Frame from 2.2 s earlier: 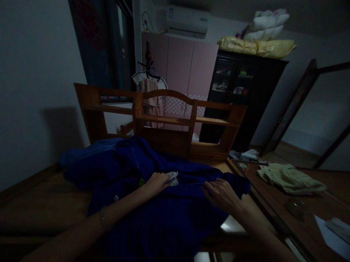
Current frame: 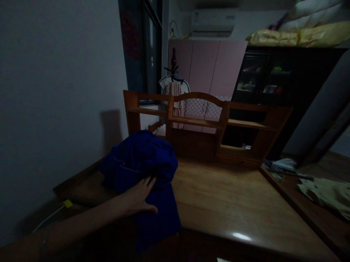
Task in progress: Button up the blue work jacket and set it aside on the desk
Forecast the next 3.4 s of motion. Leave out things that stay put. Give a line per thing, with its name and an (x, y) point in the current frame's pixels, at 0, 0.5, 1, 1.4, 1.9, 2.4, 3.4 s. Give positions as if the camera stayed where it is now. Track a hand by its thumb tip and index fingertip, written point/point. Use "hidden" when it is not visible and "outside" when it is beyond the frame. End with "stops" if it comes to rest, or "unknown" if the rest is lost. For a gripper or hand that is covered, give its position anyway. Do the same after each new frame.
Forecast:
blue work jacket: (145, 171) (143, 169) (139, 163) stops
left hand: (155, 210)/(156, 178) (160, 183)/(163, 175) (167, 180)/(165, 184) (208, 168)/(206, 168) (203, 162)/(203, 166) (204, 164)/(205, 167) (204, 166)/(206, 168)

